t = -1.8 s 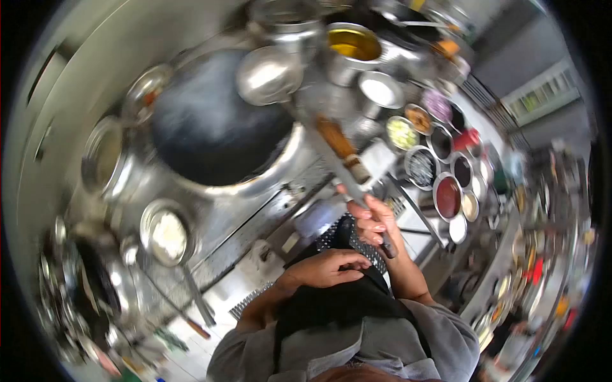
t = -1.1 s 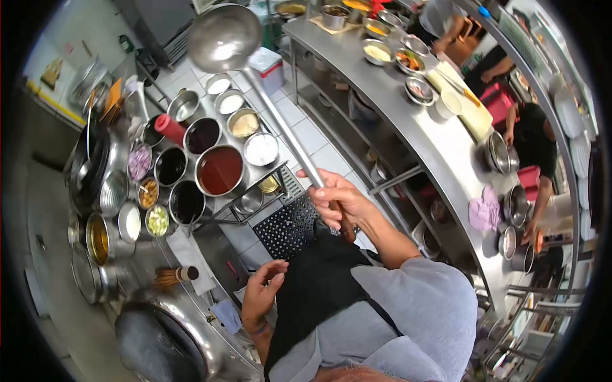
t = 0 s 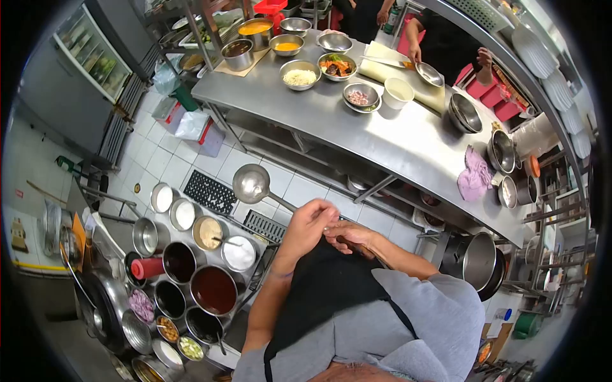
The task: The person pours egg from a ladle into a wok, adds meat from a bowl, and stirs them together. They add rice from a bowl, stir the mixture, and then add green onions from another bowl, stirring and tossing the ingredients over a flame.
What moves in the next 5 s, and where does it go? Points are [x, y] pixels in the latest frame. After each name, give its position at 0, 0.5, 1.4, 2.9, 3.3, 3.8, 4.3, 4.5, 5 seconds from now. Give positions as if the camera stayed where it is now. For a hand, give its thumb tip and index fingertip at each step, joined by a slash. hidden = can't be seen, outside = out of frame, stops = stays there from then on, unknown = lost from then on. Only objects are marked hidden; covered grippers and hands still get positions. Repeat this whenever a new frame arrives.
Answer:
long steel ladle with wooden handle: [282, 202] [284, 157] [291, 80] [264, 25] [261, 25] [262, 17] [261, 12] [260, 12] [258, 18]
small steel bowl for diced meat: [361, 96] [361, 96] [263, 65] [240, 103] [236, 104] stops
left hand: [331, 210]/[336, 212] [357, 107]/[356, 111] [247, 82]/[251, 82] [228, 118]/[227, 122] stops
right hand: [326, 233]/[331, 237] [334, 191]/[341, 195] [321, 98]/[324, 102] [270, 39]/[272, 41] [268, 35]/[270, 38] [271, 20]/[272, 20] [271, 10]/[271, 13] [271, 10]/[270, 15] [270, 19]/[268, 24]

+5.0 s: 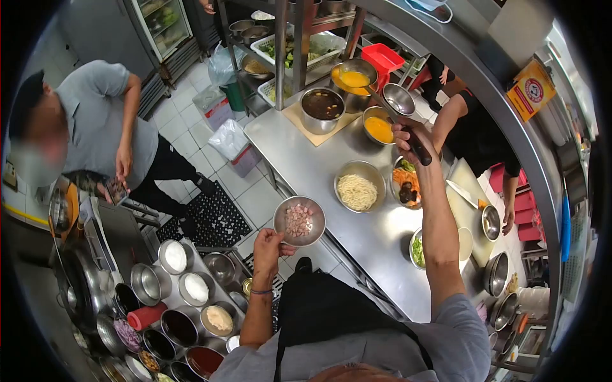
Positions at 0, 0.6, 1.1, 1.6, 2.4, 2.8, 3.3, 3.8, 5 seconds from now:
long steel ladle with wooden handle: [382, 103] [378, 107] [383, 104] [388, 106] [389, 115] [389, 115] [388, 112] [389, 113] [338, 341]
small steel bowl for diced meat: [299, 221] [299, 220] [299, 220] [303, 210] [309, 163] [312, 181] [301, 191] [297, 187] [276, 293]
left hand: [281, 232]/[278, 234] [281, 232]/[278, 234] [280, 231]/[277, 233] [283, 220]/[281, 222] [289, 176]/[287, 177] [294, 192]/[291, 194] [283, 203]/[279, 205] [279, 199]/[276, 201] [260, 307]/[258, 305]
right hand: [399, 118]/[392, 123] [396, 117]/[396, 124] [404, 115]/[395, 118] [408, 119]/[404, 123] [407, 129]/[407, 135] [408, 129]/[407, 136] [408, 125]/[407, 131] [409, 126]/[410, 134] [405, 338]/[383, 338]

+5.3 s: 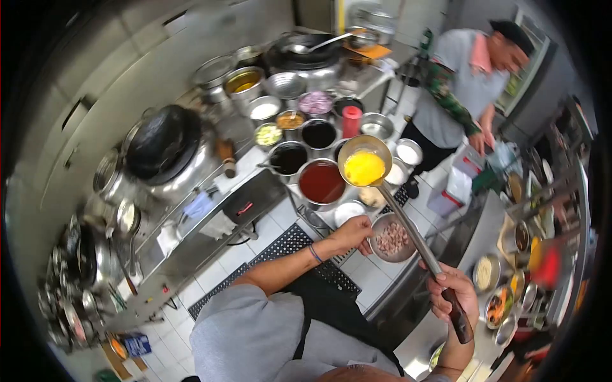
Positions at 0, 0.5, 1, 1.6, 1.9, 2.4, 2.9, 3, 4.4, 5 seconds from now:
long steel ladle with wooden handle: [403, 218] [190, 136] [160, 138] [165, 122] [163, 124] [165, 140] [169, 134] [169, 130] [166, 143] [172, 131]
small steel bowl for diced meat: [392, 238] [226, 208] [180, 221] [177, 227] [173, 217] [160, 215] [164, 218] [165, 217] [140, 242] [140, 242]
left hand: [374, 232]/[372, 231] [214, 213]/[213, 214] [174, 235]/[173, 236] [173, 247]/[172, 249] [167, 235]/[166, 237] [157, 232]/[156, 234] [161, 234]/[159, 237] [161, 234]/[160, 237] [175, 256]/[184, 258] [241, 223]/[244, 224]
right hand: [443, 274]/[425, 265] [215, 138]/[207, 147] [166, 145]/[169, 148] [170, 133]/[173, 135] [173, 138]/[175, 140] [180, 149]/[178, 141] [190, 136]/[187, 130] [187, 138]/[187, 131] [186, 149]/[184, 140] [193, 143]/[191, 133]

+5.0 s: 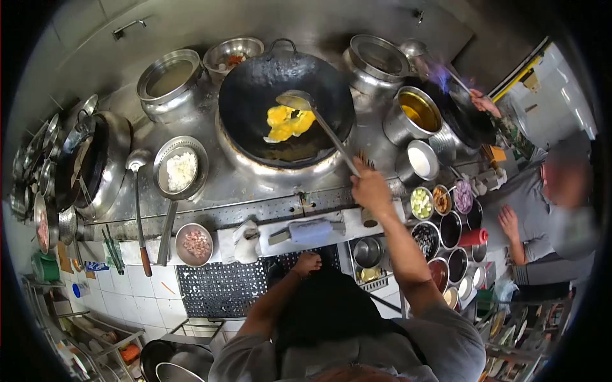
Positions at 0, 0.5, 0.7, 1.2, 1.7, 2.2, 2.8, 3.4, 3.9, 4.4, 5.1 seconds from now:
long steel ladle with wooden handle: [328, 132] [339, 132] [339, 143] [338, 136] [328, 136] [327, 140] [337, 150] [344, 139] [326, 146] [310, 148] [312, 153]
left hand: [319, 257]/[319, 257] [334, 223]/[337, 217] [326, 226]/[335, 218] [328, 223]/[335, 217] [334, 221]/[341, 217] [350, 249]/[351, 247] [312, 166]/[310, 156] [312, 165]/[306, 168] [310, 165]/[304, 164] [306, 171]/[304, 160] [303, 177]/[303, 159]
right hand: [356, 179]/[358, 160] [372, 180]/[371, 159] [382, 184]/[377, 162] [371, 179]/[368, 159] [361, 182]/[359, 160] [360, 180]/[357, 159] [371, 187]/[369, 167] [359, 189]/[358, 171] [340, 188]/[339, 169] [335, 187]/[330, 168] [337, 199]/[333, 178]

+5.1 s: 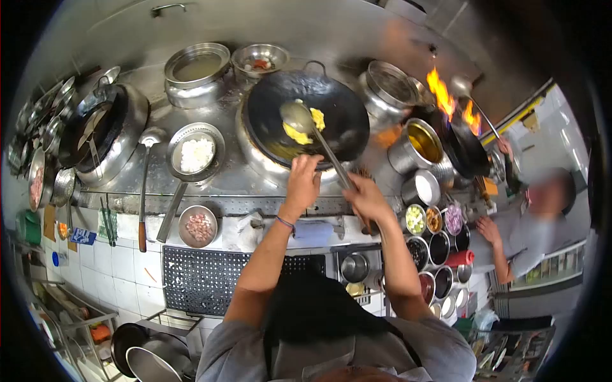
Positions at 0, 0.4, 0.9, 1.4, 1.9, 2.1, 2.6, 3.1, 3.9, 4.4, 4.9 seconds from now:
long steel ladle with wooden handle: [329, 155] [329, 150] [349, 131] [340, 134] [352, 140] [359, 155] [355, 168] [348, 162] [382, 210] [376, 215] [376, 215]
small steel bowl for diced meat: [198, 226] [198, 226] [198, 226] [198, 226] [197, 226] [201, 226] [270, 115] [315, 100] [278, 184] [355, 241] [375, 352]
left hand: [318, 175]/[321, 158] [319, 174]/[321, 157] [316, 173]/[316, 159] [268, 260]/[269, 256] [190, 238]/[190, 240] [197, 240]/[195, 238] [258, 124]/[248, 108] [303, 107]/[304, 94] [253, 172]/[263, 176] [347, 244]/[345, 239] [365, 339]/[369, 328]
right hand: [347, 197]/[344, 180] [349, 190]/[343, 171] [360, 181]/[363, 159] [358, 170]/[355, 148] [355, 197]/[357, 177] [358, 213]/[364, 194] [364, 227]/[373, 206] [378, 218]/[383, 195] [376, 253]/[388, 238] [367, 277]/[363, 269] [363, 361]/[366, 355]

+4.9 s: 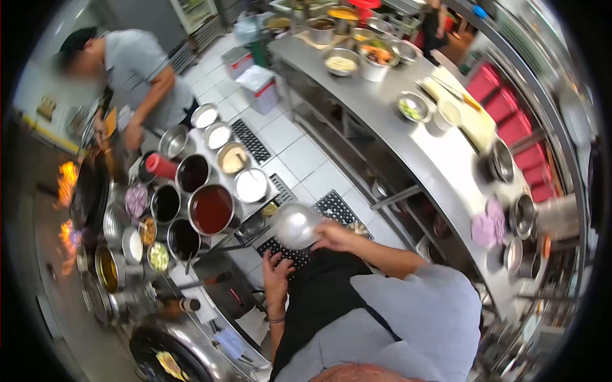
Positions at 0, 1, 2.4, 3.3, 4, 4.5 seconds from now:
small steel bowl for white rice: hidden outside [166, 365] [165, 367] [164, 375] outside
left hand: [283, 260]/[273, 251] outside [170, 378]/[169, 379] outside outside outside
right hand: [314, 229]/[308, 225] [276, 236]/[276, 236] [286, 262]/[286, 259] [294, 256]/[295, 254] [296, 257]/[297, 255] [304, 248]/[306, 246]

